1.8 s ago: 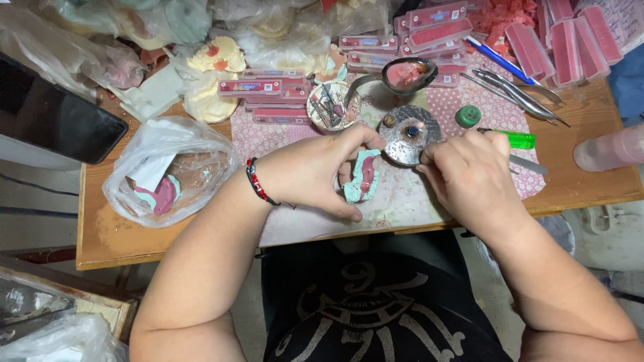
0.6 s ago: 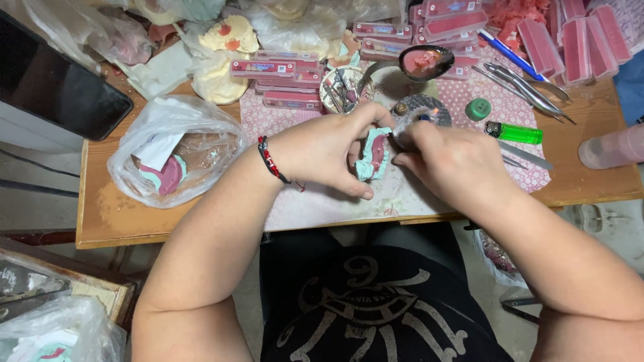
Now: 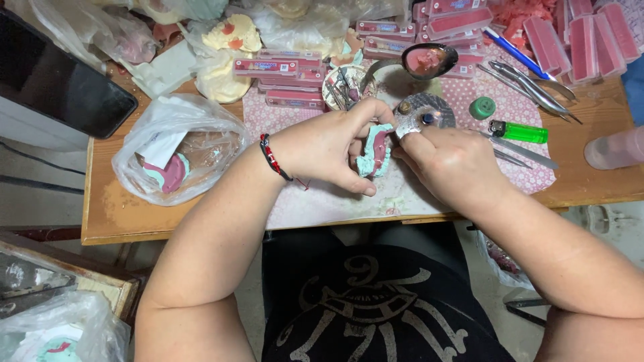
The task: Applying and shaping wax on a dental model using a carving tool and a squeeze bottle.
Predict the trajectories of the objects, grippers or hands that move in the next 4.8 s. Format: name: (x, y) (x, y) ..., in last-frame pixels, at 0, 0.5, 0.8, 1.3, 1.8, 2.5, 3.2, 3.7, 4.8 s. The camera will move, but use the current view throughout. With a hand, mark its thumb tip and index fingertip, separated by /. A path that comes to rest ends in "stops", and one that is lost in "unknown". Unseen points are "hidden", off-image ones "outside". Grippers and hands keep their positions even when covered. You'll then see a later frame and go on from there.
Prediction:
teal dental model with pink wax: (375, 151) (377, 153) (376, 155) (372, 157) (244, 206) (199, 159) stops
thin metal carving tool: (508, 158) (508, 158) (508, 158) (508, 158) hidden hidden (502, 177) hidden hidden
left hand: (368, 194)/(388, 130) (368, 198)/(389, 128) (367, 200)/(389, 129) (369, 201)/(393, 128) (281, 209)/(260, 151) (247, 174)/(180, 121) (398, 167)/(382, 134) (395, 170)/(388, 135) (391, 152)/(396, 144)
right hand: (402, 146)/(423, 155) (481, 93)/(506, 109) (462, 47)/(465, 42) (522, 51)/(553, 72) (503, 132)/(491, 134) (450, 156)/(484, 134) (472, 161)/(482, 152) (449, 151)/(449, 136) (433, 149)/(432, 139)

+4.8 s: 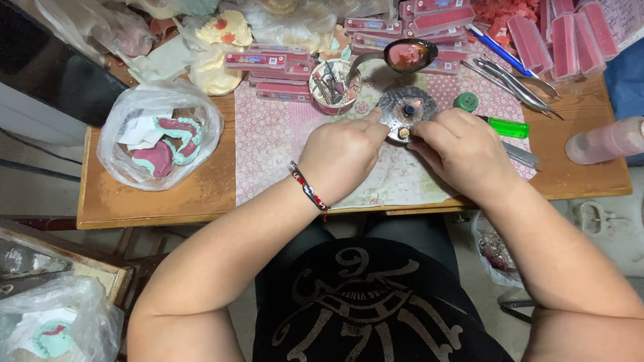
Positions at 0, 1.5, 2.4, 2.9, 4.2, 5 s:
left hand: (374, 142)/(379, 135) (372, 138)/(380, 135) (370, 145)/(374, 139) (371, 143)/(372, 140) (371, 140)/(380, 128) (340, 113)/(357, 114)
right hand: (416, 140)/(414, 130) (413, 139)/(416, 137) (420, 146)/(437, 135) (423, 139)/(438, 136) (473, 79)/(496, 90) (461, 21)/(468, 21)

